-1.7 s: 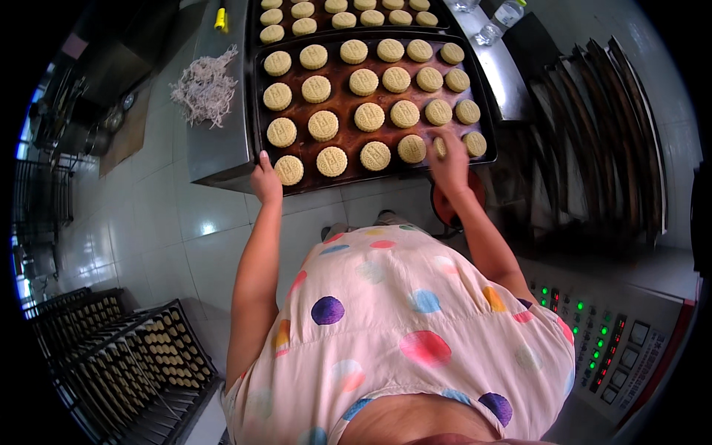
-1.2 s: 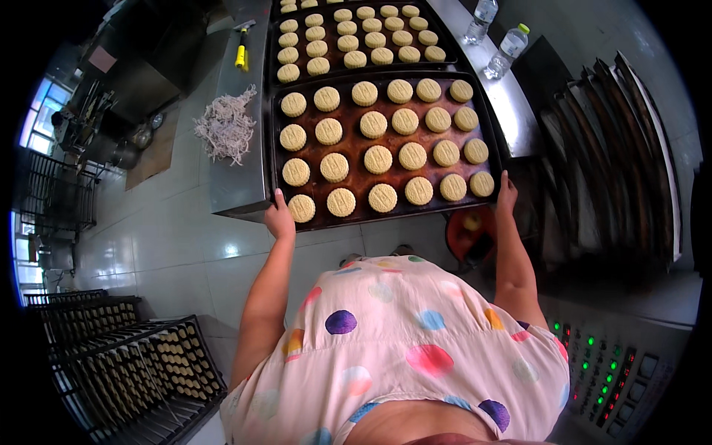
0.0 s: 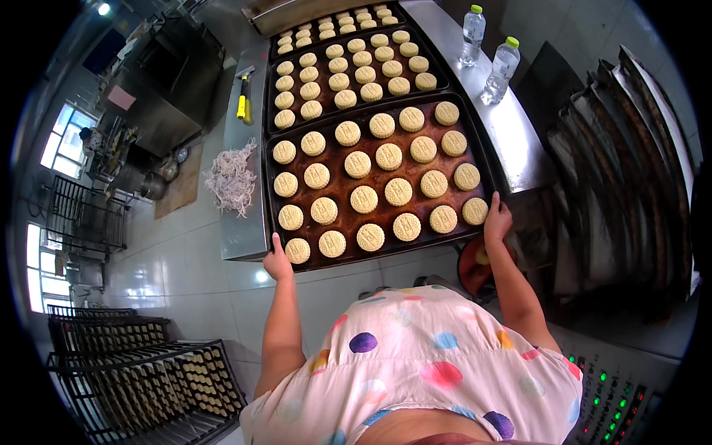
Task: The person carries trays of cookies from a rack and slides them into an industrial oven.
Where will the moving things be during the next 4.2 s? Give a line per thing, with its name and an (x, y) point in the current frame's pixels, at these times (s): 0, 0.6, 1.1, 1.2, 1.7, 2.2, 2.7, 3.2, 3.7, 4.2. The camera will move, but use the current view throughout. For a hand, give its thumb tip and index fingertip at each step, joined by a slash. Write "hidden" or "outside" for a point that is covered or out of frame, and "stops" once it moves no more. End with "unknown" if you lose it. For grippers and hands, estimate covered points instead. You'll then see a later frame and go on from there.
left hand: (276, 234)/(284, 254) (277, 235)/(284, 251) (279, 235)/(286, 255) (279, 235)/(288, 253) (279, 236)/(288, 253) (279, 236)/(287, 252) (276, 240)/(290, 242) (277, 253)/(293, 247) (278, 248)/(297, 243) (294, 252)/(298, 245)
right hand: (497, 193)/(496, 202) (498, 193)/(496, 204) (498, 192)/(498, 202) (498, 191)/(498, 200) (498, 194)/(498, 203) (498, 193)/(498, 203) (499, 194)/(498, 202) (471, 225)/(473, 221) (470, 213)/(469, 213) (467, 212)/(465, 208)

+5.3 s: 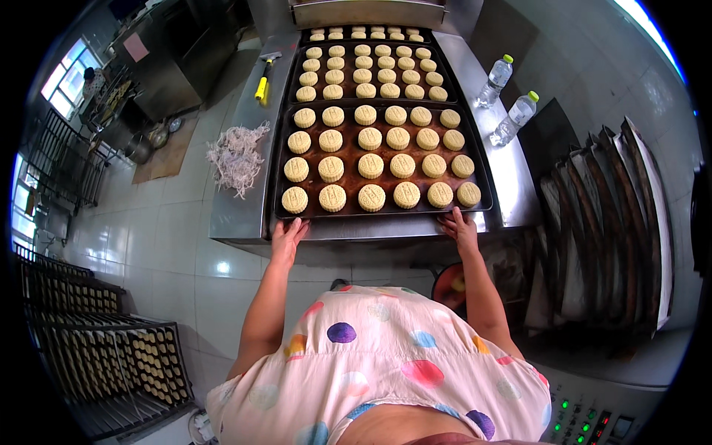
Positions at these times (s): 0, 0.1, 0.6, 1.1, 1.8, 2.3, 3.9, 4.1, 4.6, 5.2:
left hand: (298, 220)/(296, 215) (298, 220)/(296, 215) (300, 219)/(297, 217) (303, 224)/(300, 219) (303, 225)/(302, 223) (303, 227)/(302, 225) (319, 362)/(312, 365) (311, 371)/(309, 379) (296, 385)/(295, 383) (236, 416)/(241, 414)
right hand: (457, 208)/(453, 212) (456, 207)/(453, 212) (454, 211)/(452, 214) (452, 217)/(452, 215) (453, 220)/(451, 218) (453, 223)/(450, 220) (401, 291)/(397, 293) (414, 292)/(412, 294) (353, 322)/(355, 321) (237, 346)/(242, 344)

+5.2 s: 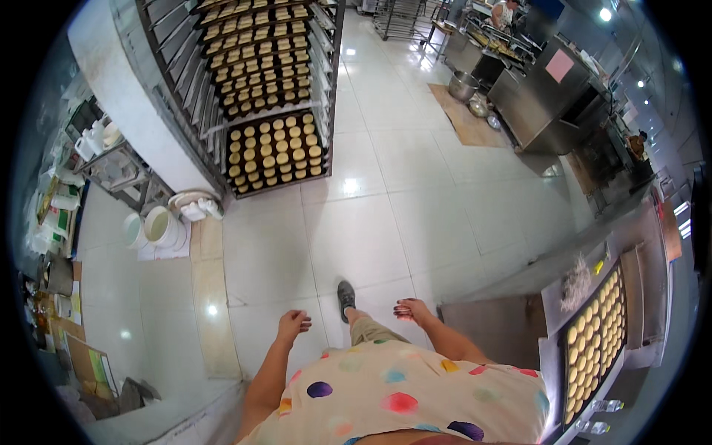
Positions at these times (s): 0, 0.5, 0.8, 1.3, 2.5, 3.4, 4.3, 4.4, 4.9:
dark baking tray of round cookies: (273, 145) (273, 145) (273, 145) (273, 145) (278, 178) (310, 245) (375, 284) (367, 299) (373, 305)
left hand: (303, 313)/(304, 315) (257, 263)/(260, 265) (242, 234)/(244, 234) (241, 201)/(241, 202) (225, 196)/(231, 206) (232, 286)/(243, 299) (280, 217)/(288, 224) (298, 214)/(305, 223) (344, 209)/(340, 220)
right hand: (400, 300)/(397, 301) (350, 208)/(349, 211) (329, 196)/(328, 201) (319, 173)/(320, 174) (338, 161)/(339, 168) (381, 225)/(388, 245) (428, 382)/(410, 385) (416, 395)/(398, 396) (375, 409)/(360, 405)

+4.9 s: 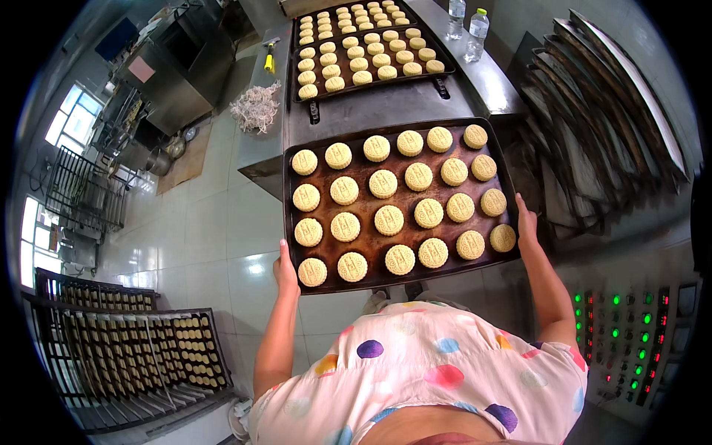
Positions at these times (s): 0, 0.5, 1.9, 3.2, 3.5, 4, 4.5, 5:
left hand: (282, 241)/(295, 251) (287, 237)/(298, 247) (286, 238)/(294, 240) (292, 234)/(299, 236) (291, 242)/(298, 242) (291, 242)/(299, 247) (288, 241)/(293, 245) (287, 242)/(293, 245)
right hand: (517, 195)/(513, 215) (520, 200)/(519, 212) (501, 224)/(507, 212) (389, 271)/(384, 252) (505, 237)/(515, 227) (521, 221)/(519, 225) stops

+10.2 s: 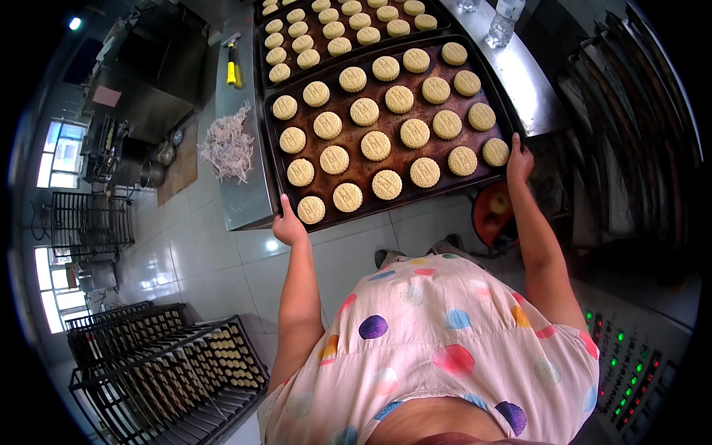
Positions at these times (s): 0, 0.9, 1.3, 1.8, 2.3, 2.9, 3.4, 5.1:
left hand: (284, 196)/(292, 214) (298, 215)/(311, 210) (308, 222)/(308, 216) (308, 219)/(309, 213) (310, 220)/(309, 213) (312, 218)/(312, 212) (340, 264)/(341, 264) (363, 283)/(362, 285)
right hand: (516, 133)/(515, 145) (510, 154)/(497, 158) (504, 163)/(500, 159) (503, 161)/(501, 158) (504, 162)/(504, 161) (505, 159)/(502, 159) (483, 210)/(478, 212) (476, 256)/(476, 261)

